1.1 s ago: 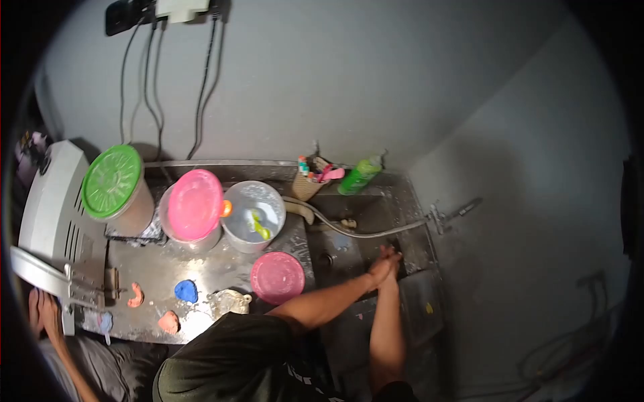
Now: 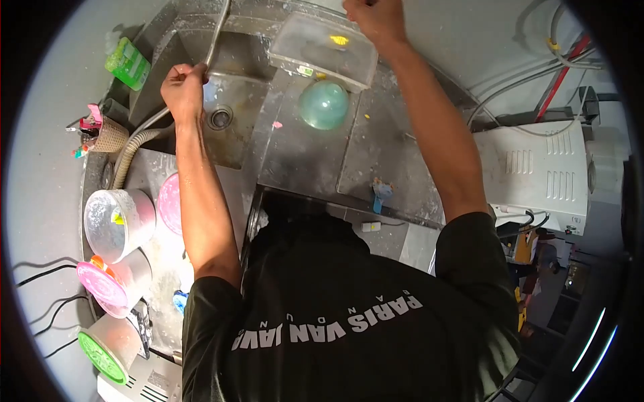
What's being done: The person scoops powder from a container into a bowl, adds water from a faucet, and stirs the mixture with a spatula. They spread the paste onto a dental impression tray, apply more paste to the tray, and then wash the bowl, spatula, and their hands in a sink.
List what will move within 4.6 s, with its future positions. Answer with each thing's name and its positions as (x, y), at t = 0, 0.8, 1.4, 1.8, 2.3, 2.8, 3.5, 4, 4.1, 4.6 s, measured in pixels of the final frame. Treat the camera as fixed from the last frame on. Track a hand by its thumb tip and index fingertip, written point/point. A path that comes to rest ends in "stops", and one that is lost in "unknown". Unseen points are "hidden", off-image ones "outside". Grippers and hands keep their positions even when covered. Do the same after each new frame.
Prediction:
left hand: (199, 66)/(191, 71) (264, 172)/(250, 166) (277, 225)/(273, 224) (269, 237)/(265, 236) (271, 239)/(262, 234) (270, 237)/(260, 233) (248, 179)/(236, 173) (203, 122)/(193, 108) (195, 104)/(192, 94) (219, 50)/(222, 48)
right hand: (346, 0)/(353, 6) (462, 184)/(468, 184) (382, 207)/(409, 176) (380, 198)/(407, 169) (387, 201)/(412, 171) (394, 199)/(415, 169) (351, 98)/(349, 77) outside outside outside

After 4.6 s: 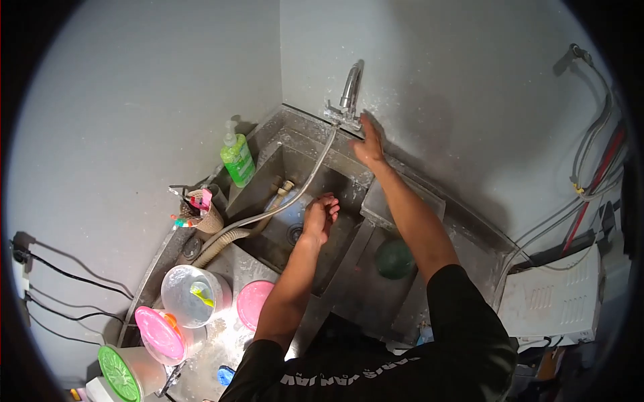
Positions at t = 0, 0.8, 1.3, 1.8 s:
chrome faucet handle: (357, 124) (355, 123) (360, 120) (376, 132)
left hand: (331, 198)/(331, 195) (334, 156)/(343, 158) (313, 178)/(314, 176) (334, 173)/(319, 166)
right hand: (349, 142)/(364, 115) (335, 147)/(335, 161) (359, 116)/(361, 114) (336, 181)/(320, 177)

